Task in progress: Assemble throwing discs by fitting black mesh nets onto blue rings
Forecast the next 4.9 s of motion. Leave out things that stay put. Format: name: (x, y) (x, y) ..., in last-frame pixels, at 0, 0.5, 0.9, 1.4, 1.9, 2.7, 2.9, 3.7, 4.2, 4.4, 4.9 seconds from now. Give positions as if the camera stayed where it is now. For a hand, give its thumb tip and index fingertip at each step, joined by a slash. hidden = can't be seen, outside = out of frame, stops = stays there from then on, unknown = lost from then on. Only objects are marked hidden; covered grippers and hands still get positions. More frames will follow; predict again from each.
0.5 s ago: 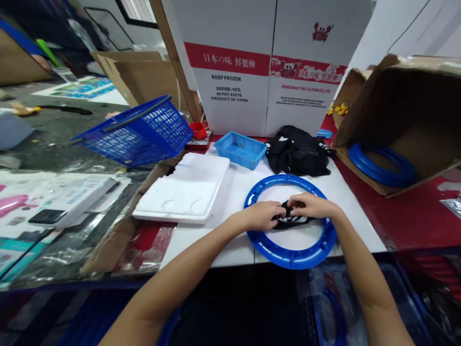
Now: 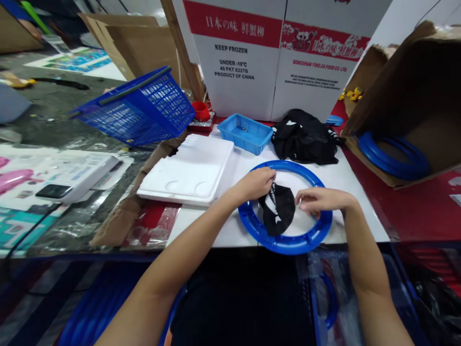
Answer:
blue plastic ring: (285, 207) (285, 207) (285, 207) (288, 219) (282, 226) (283, 214) stops
black mesh net with white logo: (277, 209) (286, 214) (301, 215) (287, 212) (285, 214) (284, 211) (283, 210) (280, 208) stops
left hand: (269, 181)/(274, 186) (290, 201)/(297, 185) (286, 240)/(310, 213) (277, 193)/(272, 191) (289, 216)/(295, 208) (273, 183)/(279, 182) (275, 183)/(274, 182) (282, 176)/(285, 174) (285, 179)/(289, 176) (284, 176)/(285, 178) (280, 170)/(282, 169)
right hand: (301, 211)/(297, 210) (291, 200)/(288, 199) (313, 174)/(313, 178) (303, 179)/(301, 168) (307, 192)/(308, 183) (294, 185)/(293, 187) (295, 177)/(295, 180) (292, 179)/(283, 182) (292, 176)/(288, 180) (292, 177)/(287, 178) (291, 174)/(284, 174)

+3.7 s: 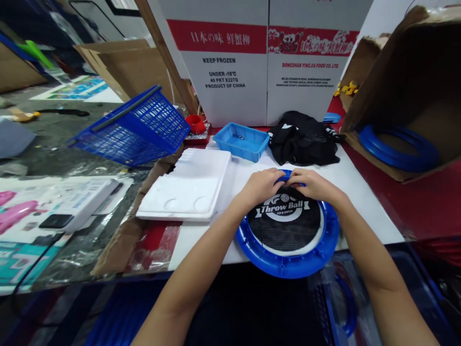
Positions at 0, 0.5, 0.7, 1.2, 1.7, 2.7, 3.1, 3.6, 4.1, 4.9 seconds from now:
black mesh net with white logo: (284, 216) (284, 215) (283, 214) (283, 213) (284, 211) (283, 212) (283, 211) (284, 210) (282, 206) (283, 204)
left hand: (282, 181)/(286, 179) (286, 184)/(290, 181) (285, 181)/(286, 183) (281, 176)/(282, 174) (278, 175)/(283, 176) (279, 174)/(284, 176) (279, 174)/(285, 177) (275, 177)/(282, 177) (287, 234)/(288, 221) (285, 235)/(290, 233)
right hand: (294, 184)/(285, 188) (293, 181)/(289, 185) (294, 182)/(288, 183) (292, 179)/(286, 179) (294, 178)/(284, 177) (296, 178)/(283, 176) (295, 180)/(282, 176) (296, 178)/(283, 175) (295, 177)/(285, 173) (297, 237)/(285, 229)

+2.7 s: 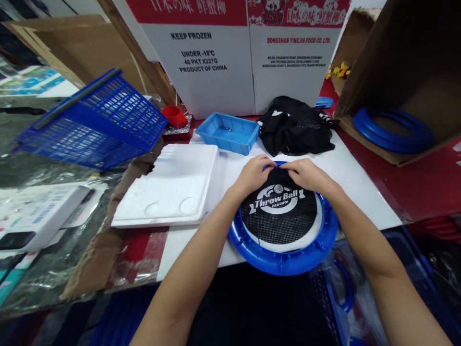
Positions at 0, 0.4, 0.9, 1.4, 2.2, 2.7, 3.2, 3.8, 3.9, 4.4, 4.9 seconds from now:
blue plastic ring: (283, 217) (283, 217) (285, 216) (276, 213) (282, 214) (283, 217) (284, 216) (287, 214) (287, 214) (293, 221) (279, 249)
black mesh net with white logo: (279, 206) (278, 205) (279, 204) (277, 200) (277, 199) (278, 204) (282, 209) (284, 209) (284, 209) (289, 212) (277, 232)
left hand: (271, 167)/(278, 168) (271, 167)/(278, 169) (268, 170)/(275, 169) (284, 229)/(285, 216) (281, 232)/(287, 229) (277, 237)/(283, 233) (279, 249)/(287, 255) (273, 253)/(288, 262) (273, 253)/(288, 263) (278, 227)/(285, 229) (279, 211)/(277, 204)
right hand: (290, 170)/(276, 168) (289, 171)/(275, 169) (290, 169)/(276, 168) (289, 168)/(278, 165) (294, 233)/(281, 226) (297, 240)/(284, 239) (302, 255)/(291, 259) (305, 257)/(292, 263) (305, 256)/(293, 263) (297, 271)/(284, 272) (279, 198)/(279, 197)

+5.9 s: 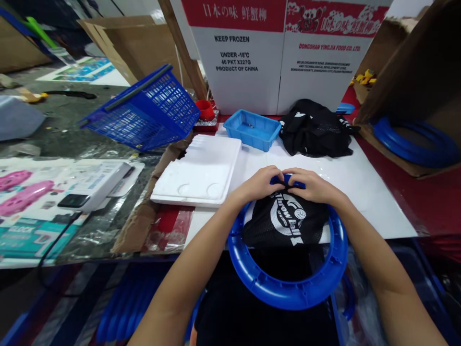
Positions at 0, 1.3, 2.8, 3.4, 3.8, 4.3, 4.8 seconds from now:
blue plastic ring: (287, 240) (286, 241) (285, 244) (298, 205) (288, 231) (288, 231) (288, 235)
black mesh net with white logo: (286, 217) (284, 215) (283, 219) (296, 203) (287, 227) (286, 233) (285, 232)
left hand: (282, 187)/(283, 183) (280, 180)/(282, 180) (279, 187)/(279, 186) (282, 215)/(263, 216) (291, 190)/(290, 185) (288, 179)/(286, 180) (288, 191)/(288, 192)
right hand: (289, 190)/(290, 192) (286, 179)/(289, 182) (290, 176)/(289, 178) (310, 180)/(311, 179) (295, 180)/(296, 183) (294, 180)/(295, 181) (291, 197)/(288, 195)

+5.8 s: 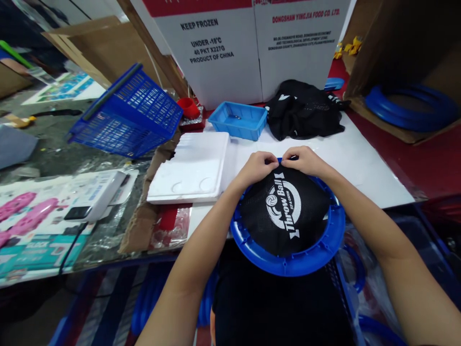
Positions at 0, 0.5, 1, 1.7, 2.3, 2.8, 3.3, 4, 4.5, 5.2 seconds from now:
blue plastic ring: (287, 216) (287, 217) (287, 216) (296, 193) (298, 193) (298, 193) (298, 193) (298, 193) (298, 193) (293, 193)
black mesh net with white logo: (284, 209) (284, 209) (284, 207) (294, 188) (295, 188) (295, 188) (295, 188) (295, 188) (295, 188) (291, 188)
white foam lid: (191, 167) (191, 167) (191, 167) (190, 161) (185, 144) (187, 141) (190, 137) (198, 156) (193, 168) (189, 171)
left hand: (277, 164)/(278, 167) (278, 164)/(279, 166) (273, 172)/(275, 166) (214, 189)/(215, 173) (192, 159)/(182, 143) (184, 152)/(175, 139) (182, 147)/(175, 139) (195, 191)/(200, 169) (199, 208)/(204, 187) (272, 165)/(271, 166)
right hand: (283, 163)/(284, 165) (283, 162)/(286, 164) (284, 162)/(288, 164) (287, 155)/(286, 154) (184, 190)/(184, 179) (187, 185)/(188, 170) (184, 186)/(186, 171) (212, 177)/(228, 168) unknown

